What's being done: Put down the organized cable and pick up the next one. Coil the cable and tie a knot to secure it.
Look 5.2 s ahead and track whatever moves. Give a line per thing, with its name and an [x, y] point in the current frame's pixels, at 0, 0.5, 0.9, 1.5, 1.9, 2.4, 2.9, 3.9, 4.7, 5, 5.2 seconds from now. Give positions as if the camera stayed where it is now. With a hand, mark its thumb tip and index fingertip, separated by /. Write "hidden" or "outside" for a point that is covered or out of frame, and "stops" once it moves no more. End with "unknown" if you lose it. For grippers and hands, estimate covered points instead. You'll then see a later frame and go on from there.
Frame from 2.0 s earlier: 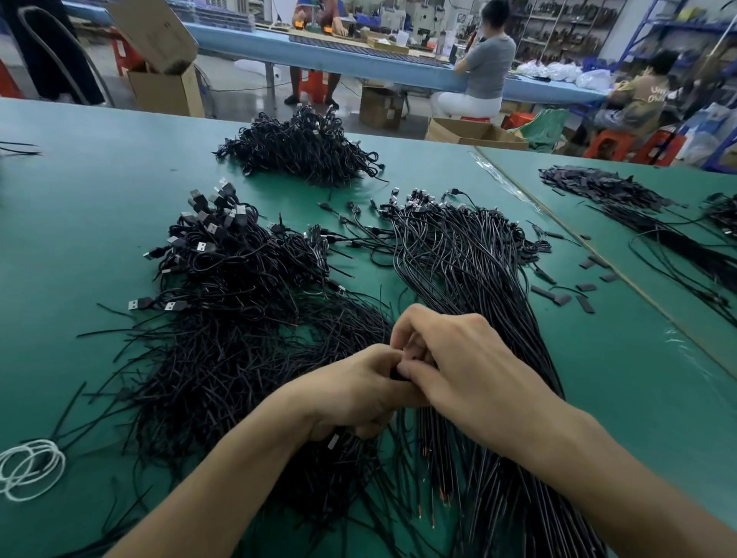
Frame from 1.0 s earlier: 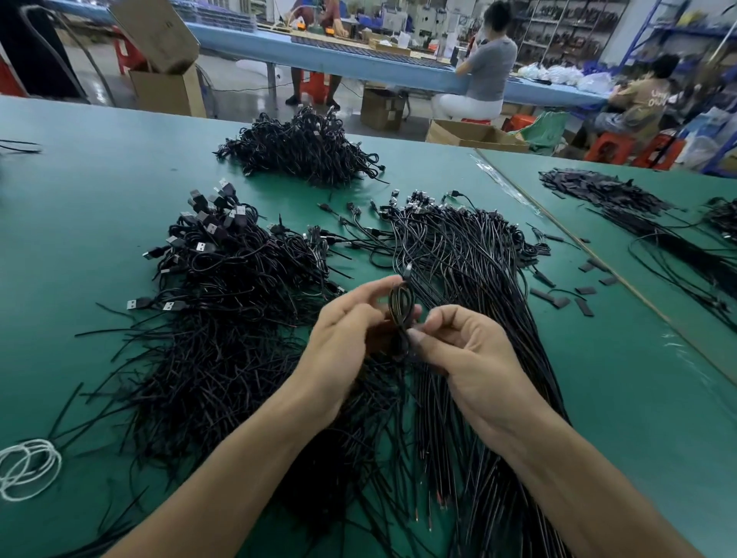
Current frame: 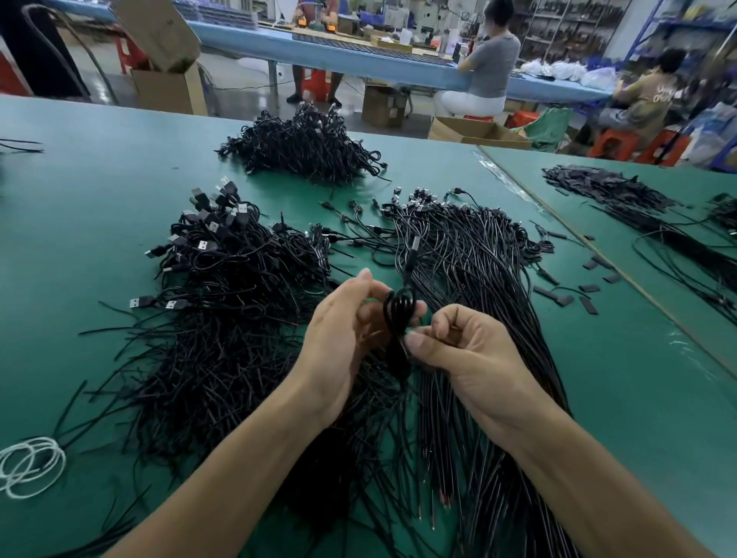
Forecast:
black USB cable: [398, 322] [418, 325] [396, 335] [351, 266] [313, 248] hidden hidden hidden hidden hidden hidden
black USB cable: hidden hidden hidden hidden hidden [472, 332] [433, 310] [423, 299] [401, 347] [393, 350] [374, 348]
left hand: [372, 269]/[398, 297] [433, 341]/[400, 340] [416, 302]/[409, 317] [372, 284]/[361, 266] [318, 261]/[303, 246] [337, 258]/[343, 240] [420, 291]/[410, 300] [412, 314]/[369, 340] [410, 298]/[419, 353] [414, 282]/[415, 384] [386, 265]/[440, 309]
right hand: [404, 343]/[438, 335] [421, 315]/[449, 313] [402, 343]/[425, 339] [435, 340]/[435, 324] [451, 345]/[455, 331] [479, 334]/[475, 336] [435, 319]/[445, 332] [455, 300]/[449, 319] [397, 330]/[403, 345] [412, 287]/[404, 301] [397, 345]/[377, 364]

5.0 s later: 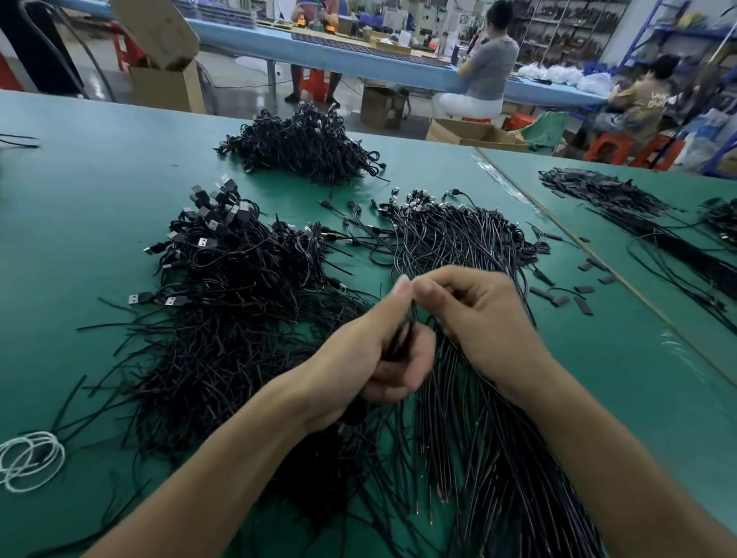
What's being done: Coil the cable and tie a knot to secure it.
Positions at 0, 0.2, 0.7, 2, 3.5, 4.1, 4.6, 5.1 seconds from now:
black USB cable: [394, 345] [375, 344] [395, 355] [375, 389] [330, 309] [373, 319] [383, 325] [373, 316]
left hand: [416, 278]/[415, 379] [388, 261]/[441, 306] [413, 302]/[433, 367] [427, 329]/[382, 379] [316, 248]/[336, 308] [373, 281]/[387, 336] [370, 266]/[423, 295] [368, 258]/[409, 258]
right hand: [413, 284]/[405, 298] [397, 341]/[378, 360] [411, 310]/[418, 308] [419, 357]/[422, 350] [373, 371]/[378, 364] [387, 297]/[382, 298] [390, 310]/[388, 278] [392, 307]/[391, 301]

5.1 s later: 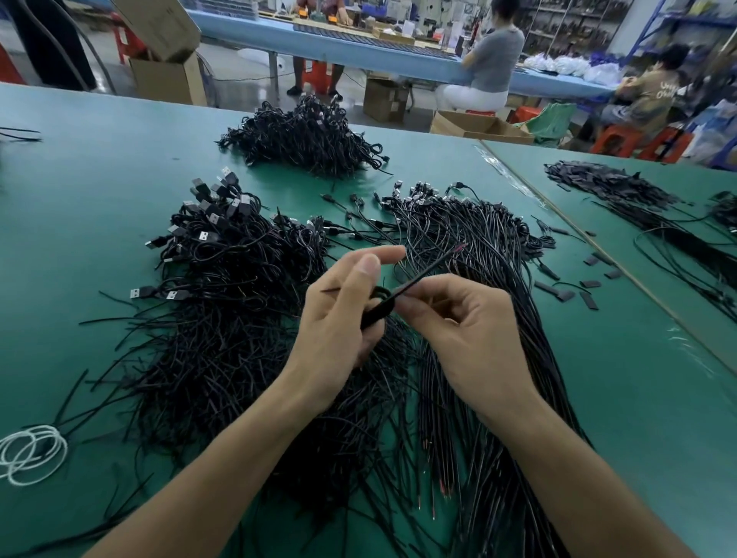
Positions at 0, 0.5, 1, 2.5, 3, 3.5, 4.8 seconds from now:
black USB cable: [374, 311] [371, 310] [377, 320] [383, 380] [388, 348] [392, 334] [408, 320]
black twist tie: [346, 290] [334, 291] [361, 297] hidden hidden hidden hidden
left hand: [370, 252]/[412, 252] [350, 248]/[415, 273] [378, 265]/[358, 337] [420, 395]/[408, 392] [418, 315]/[425, 328] [394, 289]/[405, 324] [419, 294]/[428, 298]
right hand: [394, 302]/[393, 295] [389, 311]/[392, 303] [392, 326]/[387, 337] [402, 371]/[383, 369] [425, 317]/[424, 316] [400, 323]/[408, 322] [422, 294]/[426, 304]

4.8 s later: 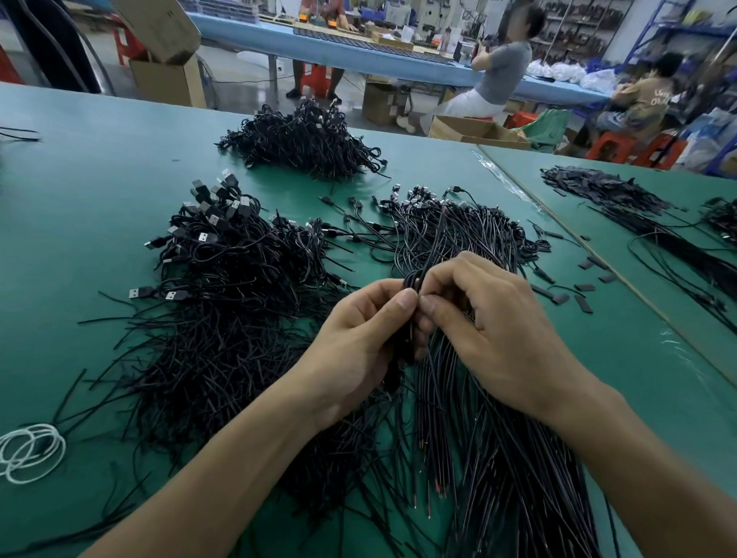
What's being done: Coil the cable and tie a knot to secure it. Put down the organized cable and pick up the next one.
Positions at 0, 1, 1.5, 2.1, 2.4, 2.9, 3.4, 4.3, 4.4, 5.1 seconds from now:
black USB cable: [407, 322] [409, 316] [413, 307] [404, 341] [419, 312] [390, 343] [348, 274] [298, 245] [298, 245] hidden
black USB cable: hidden hidden hidden hidden hidden hidden hidden [451, 323] [448, 312] [392, 295]
left hand: [418, 296]/[426, 301] [382, 264]/[429, 298] [422, 320]/[402, 319] [429, 318]/[405, 302] [434, 318]/[402, 325] [423, 307]/[394, 313] [373, 286]/[349, 270] [366, 275]/[376, 257] [378, 286]/[388, 269] [346, 234]/[323, 262]
right hand: [420, 297]/[424, 307] [405, 323]/[395, 324] [415, 301]/[416, 310] [415, 310]/[416, 312] [419, 300]/[426, 298] [406, 338]/[401, 339] [440, 335]/[442, 314] [454, 317]/[453, 319] [459, 309]/[454, 310] [481, 311]/[496, 336]

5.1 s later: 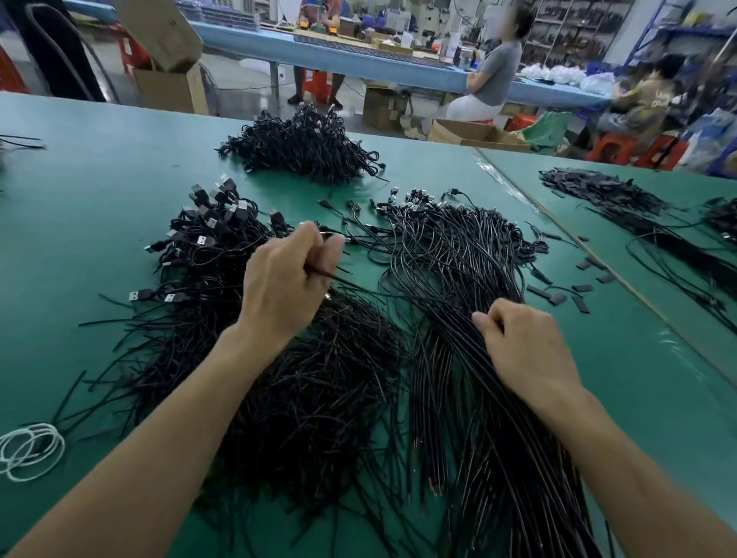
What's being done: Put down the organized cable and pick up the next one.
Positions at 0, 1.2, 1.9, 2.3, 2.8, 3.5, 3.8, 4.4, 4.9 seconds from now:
black USB cable: [386, 295] [348, 317] [340, 318] [363, 342] [344, 315] [363, 369] [369, 368] [330, 316] [317, 305]
left hand: [338, 235]/[316, 262] [343, 251]/[373, 272] [340, 239]/[386, 263] [397, 289]/[389, 367] [355, 261]/[385, 262] [413, 301]/[370, 363] [400, 307]/[427, 340] [328, 250]/[339, 315] [295, 242]/[333, 313]
right hand: [475, 310]/[490, 335] [365, 343]/[379, 375] [360, 354]/[370, 385] [389, 305]/[395, 302] [348, 370]/[344, 388] [393, 336]/[413, 334] [381, 336]/[397, 330] [355, 371]/[356, 354] [357, 353]/[355, 348]

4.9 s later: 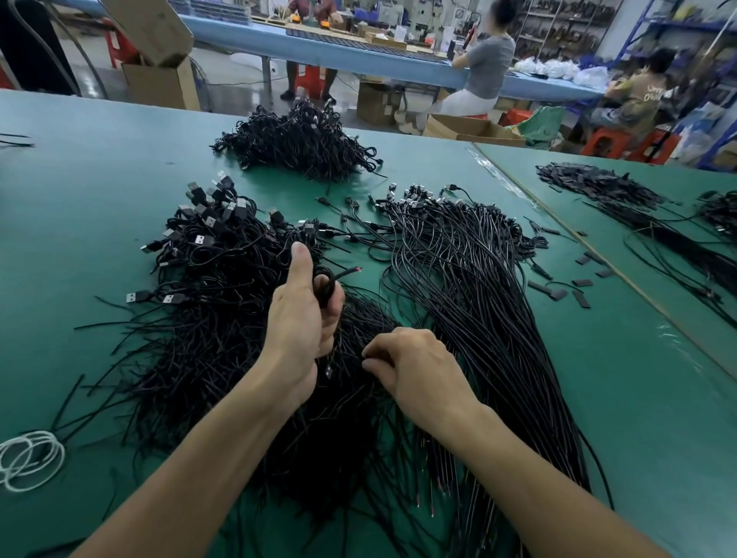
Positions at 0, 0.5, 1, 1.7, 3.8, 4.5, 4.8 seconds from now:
black USB cable: [324, 305] [350, 312] [371, 321] [366, 319] [378, 380] [391, 353] [381, 365]
black twist tie: hidden [385, 301] [386, 303] [351, 295] hidden hidden hidden
left hand: [300, 241]/[341, 313] [360, 275]/[365, 317] [387, 276]/[383, 345] [364, 258]/[410, 286] [441, 365]/[472, 320] [423, 311]/[436, 319] [409, 332]/[422, 343]
right hand: [363, 352]/[360, 347] [392, 305]/[394, 296] [390, 313]/[391, 306] [390, 320]/[382, 306] [397, 369]/[381, 356] [418, 308]/[414, 303] [410, 331]/[392, 322]

